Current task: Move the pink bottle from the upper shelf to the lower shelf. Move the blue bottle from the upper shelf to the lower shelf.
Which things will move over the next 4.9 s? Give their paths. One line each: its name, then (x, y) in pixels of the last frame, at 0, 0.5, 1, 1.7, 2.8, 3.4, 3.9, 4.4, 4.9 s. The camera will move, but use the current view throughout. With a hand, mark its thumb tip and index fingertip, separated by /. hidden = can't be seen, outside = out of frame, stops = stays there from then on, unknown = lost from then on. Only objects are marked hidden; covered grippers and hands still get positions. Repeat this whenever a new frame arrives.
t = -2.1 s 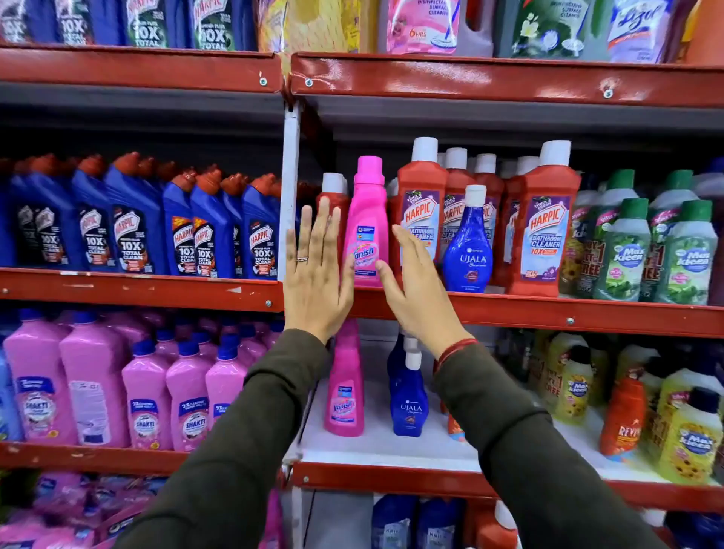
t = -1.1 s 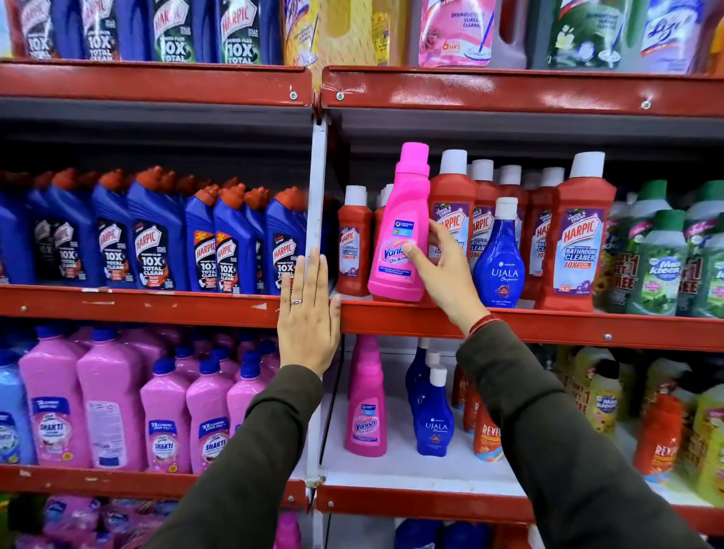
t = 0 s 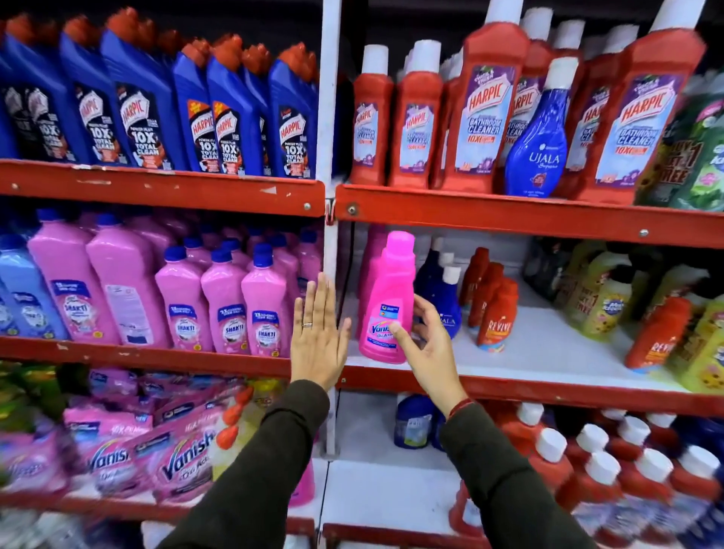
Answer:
pink Vanish bottle: (389, 299) (383, 312) (380, 312) hidden hidden hidden (381, 308) stops
blue Ujala bottle: (540, 138) (540, 138) (540, 138) (540, 138) (555, 123) (524, 214) (458, 317) (449, 328) (450, 328)
left hand: (341, 317)/(322, 280) (352, 341)/(333, 305) (351, 341)/(333, 307) (433, 260)/(419, 215) (464, 188)/(456, 141) (455, 220)/(456, 170) (412, 319)/(402, 281) (407, 345)/(394, 309) (411, 348)/(401, 311)
right hand: (393, 326)/(407, 296) (385, 332)/(399, 309) (383, 333)/(397, 309) (477, 271)/(506, 233) (571, 126)/(576, 104) (540, 218)/(541, 192) (469, 323)/(472, 298) (458, 337)/(463, 314) (458, 337)/(471, 311)

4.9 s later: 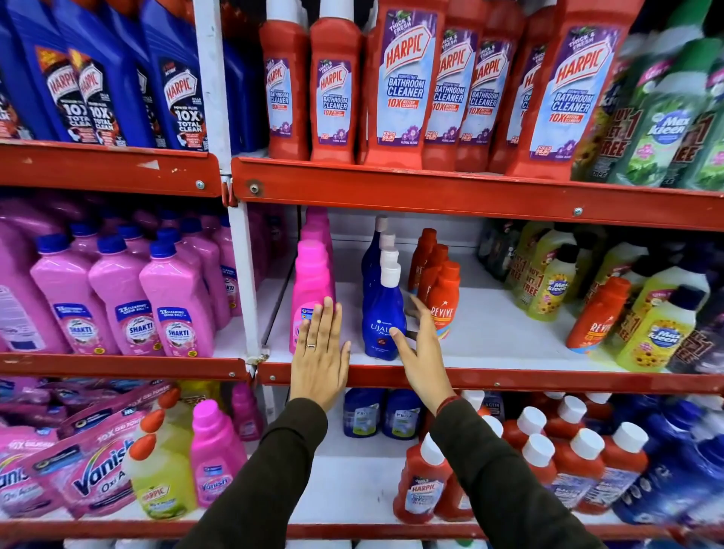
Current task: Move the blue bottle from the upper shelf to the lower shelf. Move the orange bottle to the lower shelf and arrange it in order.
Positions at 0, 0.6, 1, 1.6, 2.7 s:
orange Revive bottle: (597, 315) (597, 315) (599, 313) (529, 306) (450, 320)
left hand: (343, 340)/(329, 302) (401, 338)/(389, 301) (402, 338)/(392, 300) (402, 338)/(389, 299) (455, 348)/(437, 310)
right hand: (393, 327)/(408, 298) (535, 310)/(571, 292) (589, 298)/(624, 299) (530, 288)/(550, 281) (496, 313)/(474, 307)

